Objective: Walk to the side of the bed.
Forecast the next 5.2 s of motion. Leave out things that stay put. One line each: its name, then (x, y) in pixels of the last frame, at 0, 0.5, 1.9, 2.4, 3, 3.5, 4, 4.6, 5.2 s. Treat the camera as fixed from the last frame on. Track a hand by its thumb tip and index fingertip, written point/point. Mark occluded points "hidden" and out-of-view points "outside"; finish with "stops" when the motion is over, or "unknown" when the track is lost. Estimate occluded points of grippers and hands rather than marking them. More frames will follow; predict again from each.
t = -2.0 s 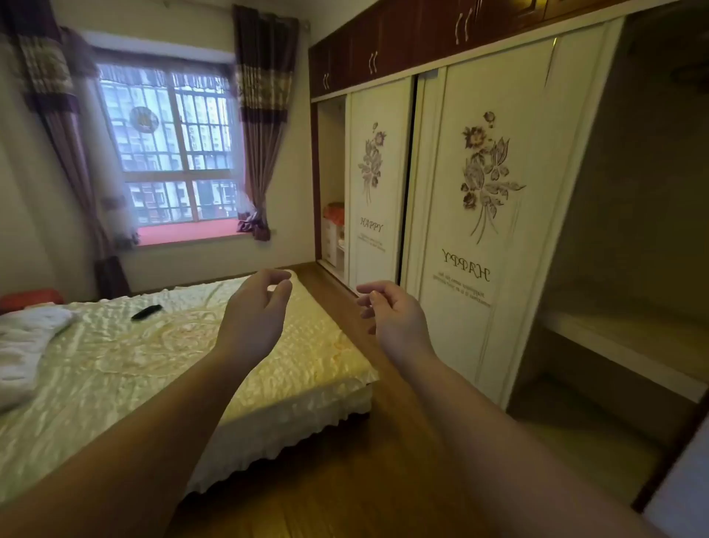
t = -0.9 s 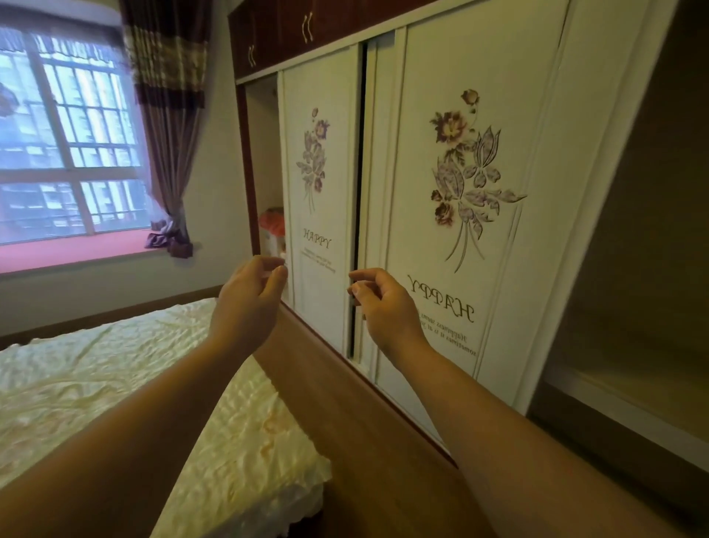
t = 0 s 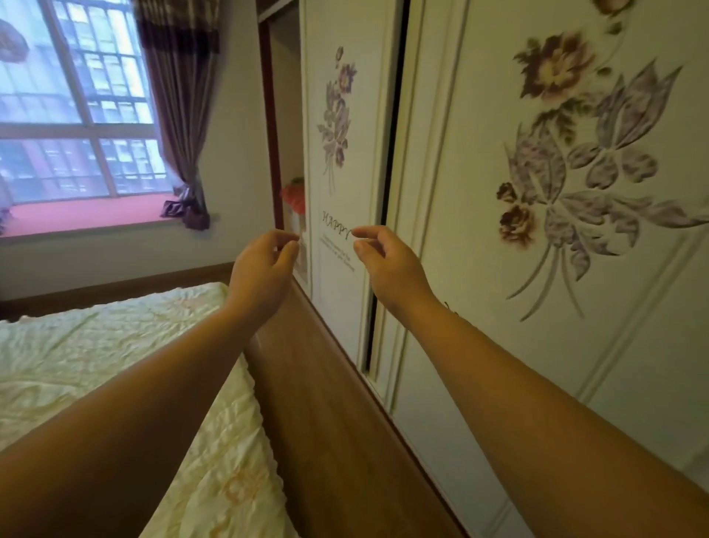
left hand: (295, 240)/(299, 236) (289, 211)/(289, 215) (221, 158)/(219, 161) (196, 141)/(194, 145) (174, 134)/(173, 137) (130, 131)/(130, 134) (72, 131)/(70, 135) outside outside
right hand: (360, 238)/(353, 230) (337, 211)/(332, 207) (245, 159)/(242, 158) (219, 145)/(216, 144) (195, 135)/(192, 134) (143, 129)/(139, 128) (84, 133)/(80, 132) outside outside

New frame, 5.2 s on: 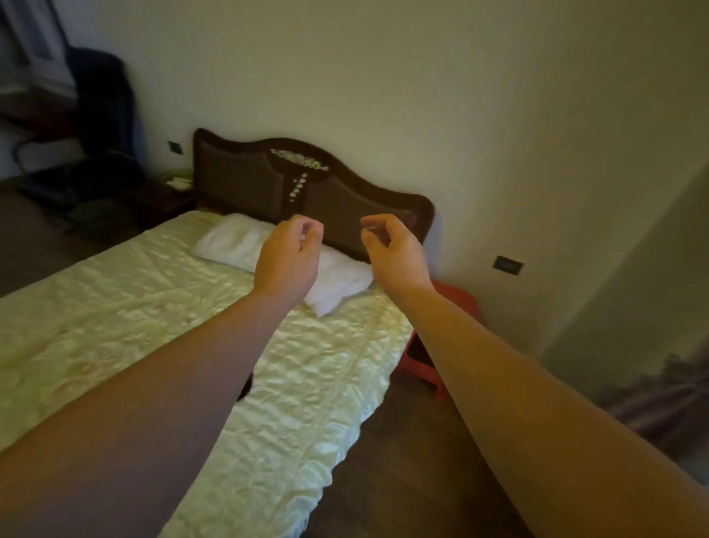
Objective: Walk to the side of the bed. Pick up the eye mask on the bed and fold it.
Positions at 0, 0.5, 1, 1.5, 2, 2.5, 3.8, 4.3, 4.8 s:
black and light blue eye mask: (246, 387) (246, 387) (246, 387) (246, 387) (241, 371) (236, 350) (233, 273) (226, 249) (215, 225)
left hand: (315, 224)/(323, 228) (204, 204)/(204, 208) (196, 262)/(191, 267) (226, 342)/(217, 346) (242, 376)/(228, 375) (230, 358)/(227, 356) (205, 240)/(228, 269) (185, 246)/(215, 253) (198, 227)/(206, 231)
right hand: (367, 231)/(362, 221) (235, 200)/(228, 193) (212, 255)/(202, 246) (231, 324)/(225, 321) (236, 341)/(230, 338) (247, 333)/(237, 323) (233, 257)/(231, 266) (239, 245)/(237, 240) (224, 219)/(221, 197)

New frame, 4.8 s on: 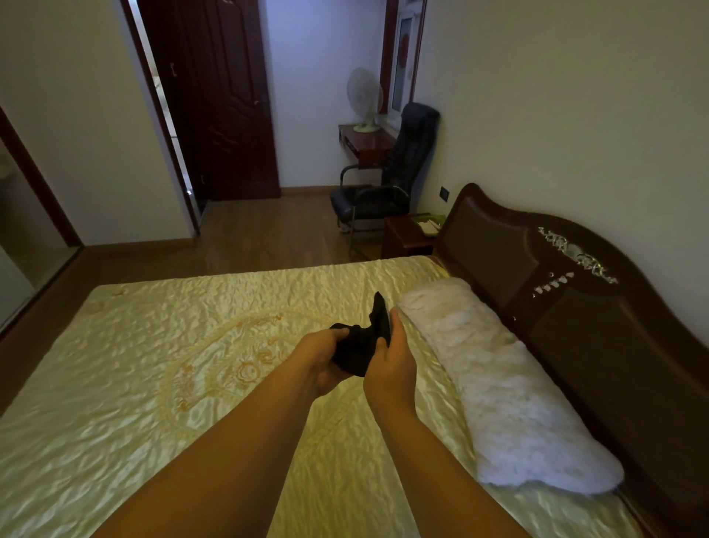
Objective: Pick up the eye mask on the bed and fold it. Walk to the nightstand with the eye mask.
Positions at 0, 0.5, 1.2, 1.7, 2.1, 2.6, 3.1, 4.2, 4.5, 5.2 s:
black and light blue eye mask: (363, 343) (333, 339) (281, 355) (93, 407) outside outside hidden outside outside outside
left hand: (348, 334)/(359, 338) (341, 309)/(354, 321) (299, 339)/(304, 321) (186, 374)/(192, 366) (49, 390)/(82, 363) outside outside outside outside outside
right hand: (382, 339)/(395, 307) (355, 364)/(346, 310) (298, 358)/(301, 351) (205, 381)/(201, 356) (102, 386)/(76, 368) outside outside outside outside outside

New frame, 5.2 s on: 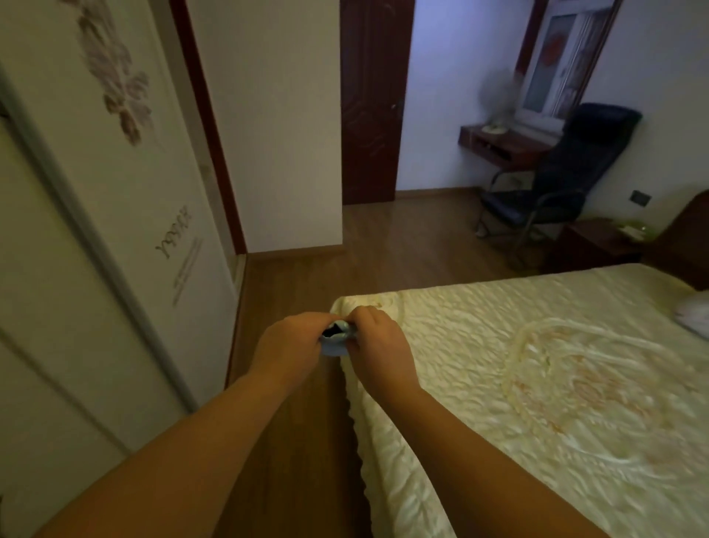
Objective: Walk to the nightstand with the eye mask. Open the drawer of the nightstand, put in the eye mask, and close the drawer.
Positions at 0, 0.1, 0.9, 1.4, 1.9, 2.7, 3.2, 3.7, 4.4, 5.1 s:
black and light blue eye mask: (337, 338) (335, 304) (320, 189) (336, 162) (374, 141) (418, 136) (474, 135) (522, 143) (578, 151) (599, 186)
left hand: (336, 332)/(341, 308) (330, 295)/(339, 278) (316, 189)/(323, 181) (331, 160)/(341, 156) (371, 139)/(379, 137) (416, 134)/(425, 133) (472, 133)/(482, 130) (520, 141)/(530, 140) (579, 151)/(588, 150) (597, 186)/(607, 186)
right hand: (350, 330)/(354, 330) (347, 299)/(351, 300) (328, 188)/(329, 187) (342, 163)/(342, 162) (378, 143)/(378, 141) (420, 139)/(421, 134) (476, 138)/(477, 133) (522, 146)/(524, 141) (580, 153)/(581, 148) (601, 187)/(603, 183)

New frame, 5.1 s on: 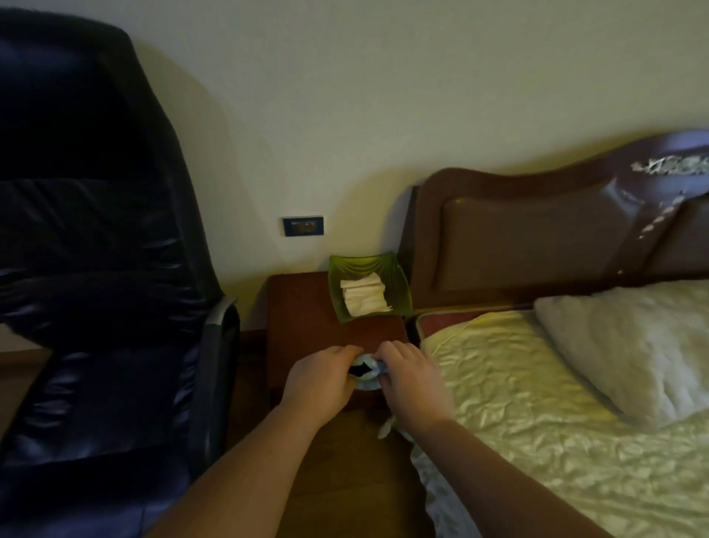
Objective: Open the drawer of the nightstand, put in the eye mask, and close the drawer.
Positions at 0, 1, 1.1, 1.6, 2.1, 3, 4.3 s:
black and light blue eye mask: (367, 372) (356, 402) (358, 400) (357, 401) (358, 403) (357, 410) (346, 412)
wooden nightstand drawer: (338, 408) (338, 408) (335, 400) (336, 397) (338, 405) (341, 448) (341, 448)
left hand: (354, 371)/(363, 341) (339, 408)/(327, 402) (335, 405)/(329, 402) (336, 402)/(338, 396) (336, 411)/(336, 406) (354, 423)/(350, 431) (358, 436)/(353, 418)
right hand: (379, 376)/(377, 367) (370, 404)/(363, 401) (372, 404)/(366, 399) (369, 406)/(363, 402) (369, 404)/(363, 400) (363, 407)/(363, 400) (358, 413)/(352, 405)

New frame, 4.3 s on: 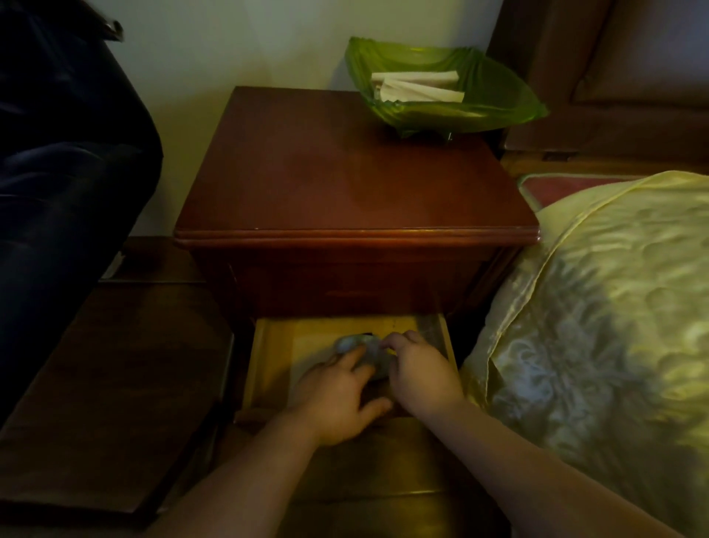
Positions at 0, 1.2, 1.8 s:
black and light blue eye mask: (364, 353) (364, 323) hidden
wooden nightstand drawer: (352, 422) (356, 357) (351, 331)
left hand: (389, 399)/(379, 365) (315, 370)/(300, 362) (317, 318)/(310, 311)
right hand: (391, 355)/(379, 338) (371, 391)/(375, 360) (355, 361)/(373, 326)

